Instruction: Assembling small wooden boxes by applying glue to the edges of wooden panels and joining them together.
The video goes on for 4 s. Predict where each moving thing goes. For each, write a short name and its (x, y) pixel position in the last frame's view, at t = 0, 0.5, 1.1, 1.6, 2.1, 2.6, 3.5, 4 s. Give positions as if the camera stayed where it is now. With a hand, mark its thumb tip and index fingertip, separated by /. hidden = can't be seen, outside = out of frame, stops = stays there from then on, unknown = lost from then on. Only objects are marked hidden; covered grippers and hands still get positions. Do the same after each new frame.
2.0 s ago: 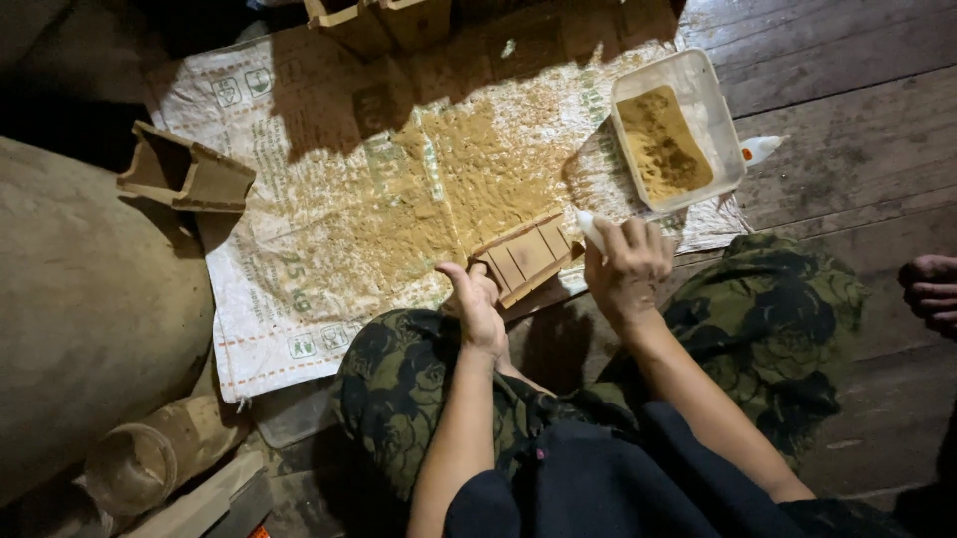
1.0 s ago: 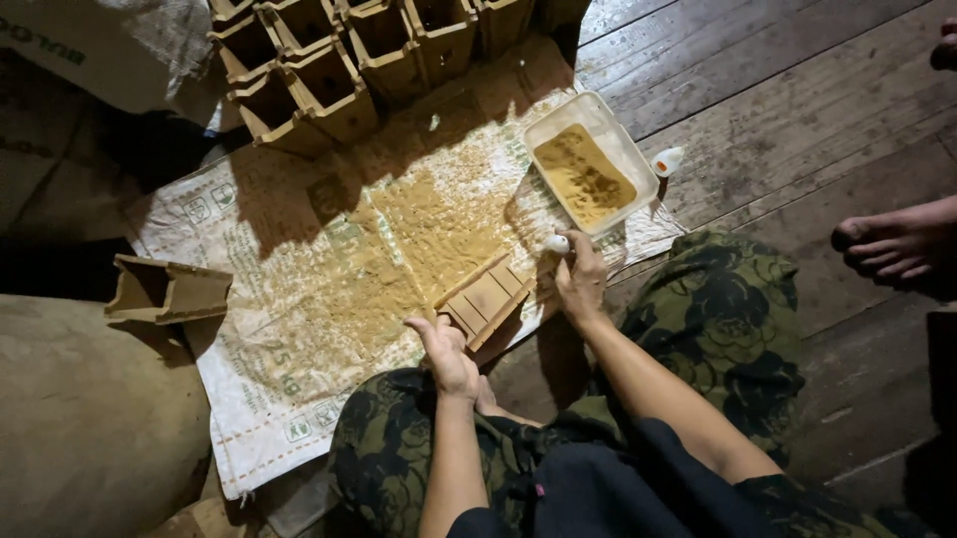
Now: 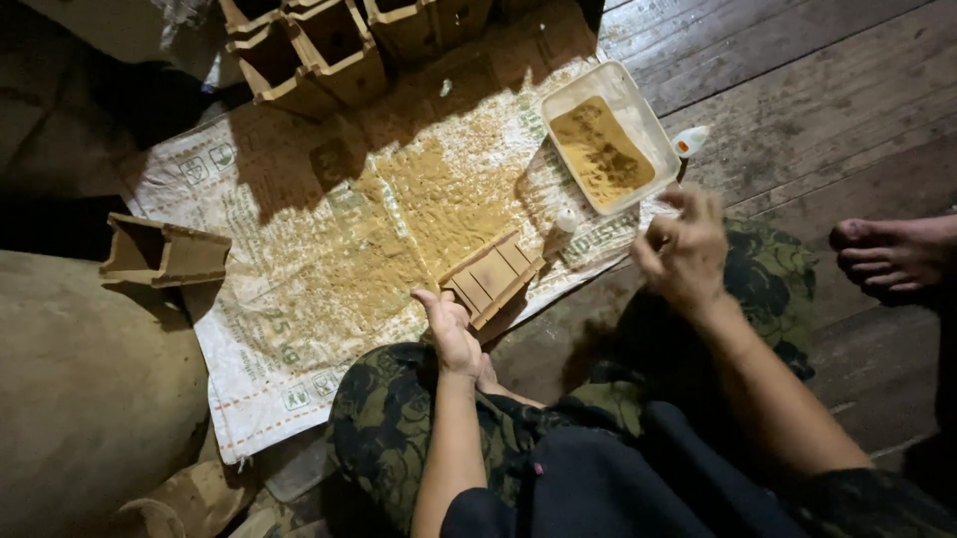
small grooved wooden box: (490, 278) (489, 282) (489, 282) (487, 281) (487, 281) (488, 278) (479, 266) (426, 249)
left hand: (414, 298)/(454, 283) (414, 291)/(455, 310) (411, 295)/(449, 318) (414, 295)/(448, 313) (416, 294)/(448, 317) (417, 290)/(449, 312) (491, 303)/(462, 278) (458, 290)/(431, 270)
right hand: (639, 231)/(653, 248) (632, 211)/(651, 166) (640, 208)/(649, 168) (641, 204)/(652, 169) (638, 202)/(642, 173) (637, 202)/(638, 175) (641, 199)/(642, 172) (646, 194)/(647, 167)

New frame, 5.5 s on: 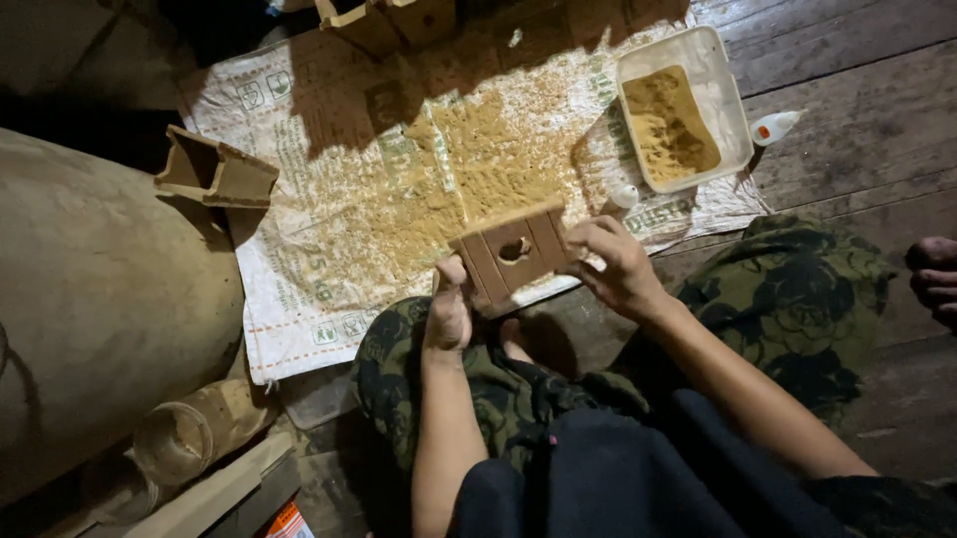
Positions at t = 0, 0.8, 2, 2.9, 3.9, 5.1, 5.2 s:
small grooved wooden box: (511, 256) (513, 259) (491, 246) (491, 242) (508, 233) (512, 245) (511, 244)
left hand: (447, 268)/(467, 251) (491, 275)/(481, 255) (495, 270)/(476, 287) (509, 270)/(519, 250) (533, 259)/(540, 243) (548, 259)/(474, 218) (548, 263)/(467, 217)
right hand: (555, 260)/(564, 255) (665, 187)/(660, 175) (686, 142)/(684, 147) stops

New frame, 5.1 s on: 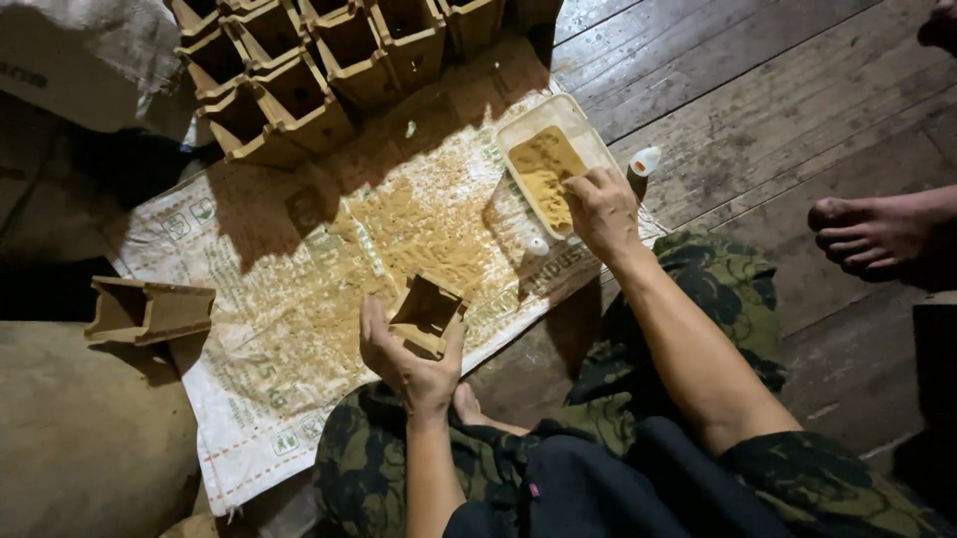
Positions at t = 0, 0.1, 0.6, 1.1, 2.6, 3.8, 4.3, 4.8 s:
small grooved wooden box: (428, 315) (427, 314) (422, 315) (427, 314) (442, 332) (453, 327) (466, 319) (461, 314)
left hand: (466, 318)/(384, 301) (468, 322)/(379, 300) (463, 329)/(373, 301) (473, 339)/(373, 292) (466, 367)/(407, 295) (477, 360)/(416, 296) (488, 333)/(429, 289) (470, 323)/(427, 293)
right hand: (567, 187)/(565, 188) (568, 188)/(565, 187) (553, 196)/(554, 190) (549, 187)/(551, 186) (470, 303)/(471, 294) (559, 202)/(573, 199) (476, 287)/(468, 287) (456, 318)/(430, 313)

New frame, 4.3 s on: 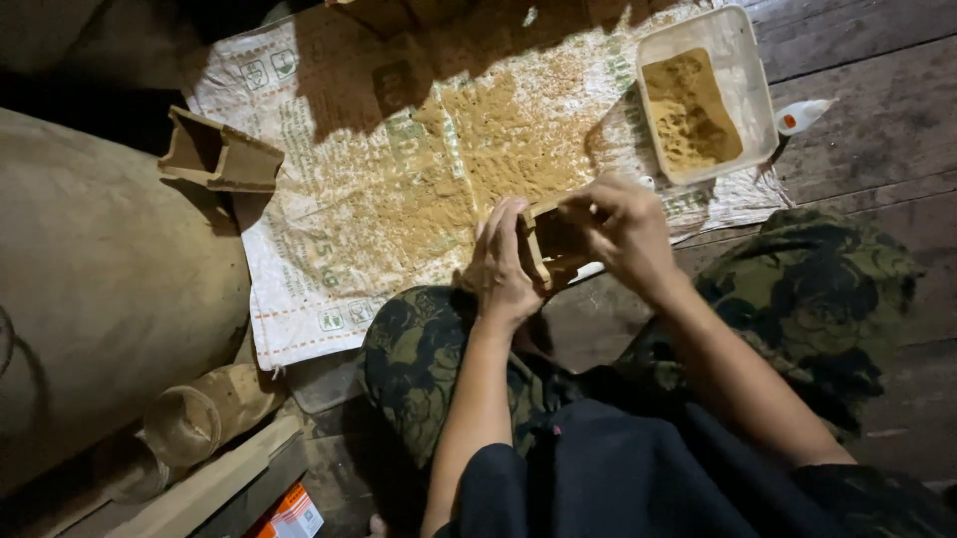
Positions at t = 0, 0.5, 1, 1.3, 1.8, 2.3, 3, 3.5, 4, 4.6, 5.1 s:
small grooved wooden box: (556, 242) (548, 237) (547, 242) (551, 236) (528, 226) (526, 216) (531, 220) (526, 219) (526, 221) (529, 219) (535, 215)
left hand: (573, 263)/(528, 200) (551, 249)/(521, 206) (556, 257)/(524, 201) (560, 264)/(523, 202) (559, 266)/(487, 190) (555, 255)/(493, 193) (561, 260)/(496, 194) (555, 257)/(497, 198) (555, 259)/(482, 196) (556, 244)/(488, 191) (542, 245)/(490, 194)
right hand: (579, 210)/(572, 208) (552, 237)/(529, 223) (560, 231)/(535, 222) (592, 211)/(580, 216) (689, 149)/(696, 156) (597, 220)/(596, 210) (580, 236)/(581, 227) (625, 170)/(624, 167) (688, 160)/(705, 159) (544, 254)/(541, 254) (540, 261)/(539, 263)

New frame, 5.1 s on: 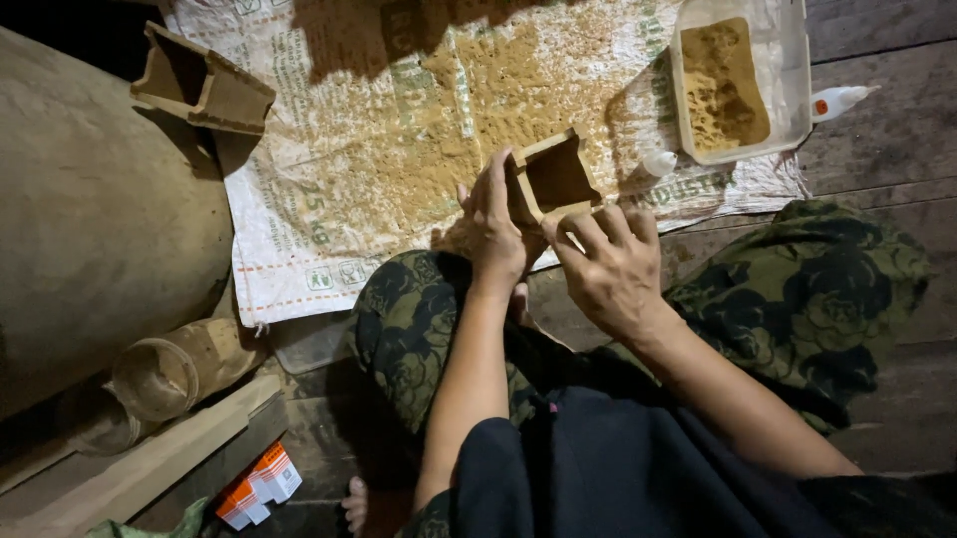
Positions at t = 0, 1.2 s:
left hand: (555, 213)/(508, 151) (565, 233)/(508, 147)
right hand: (558, 228)/(557, 230) (699, 141)/(701, 139)

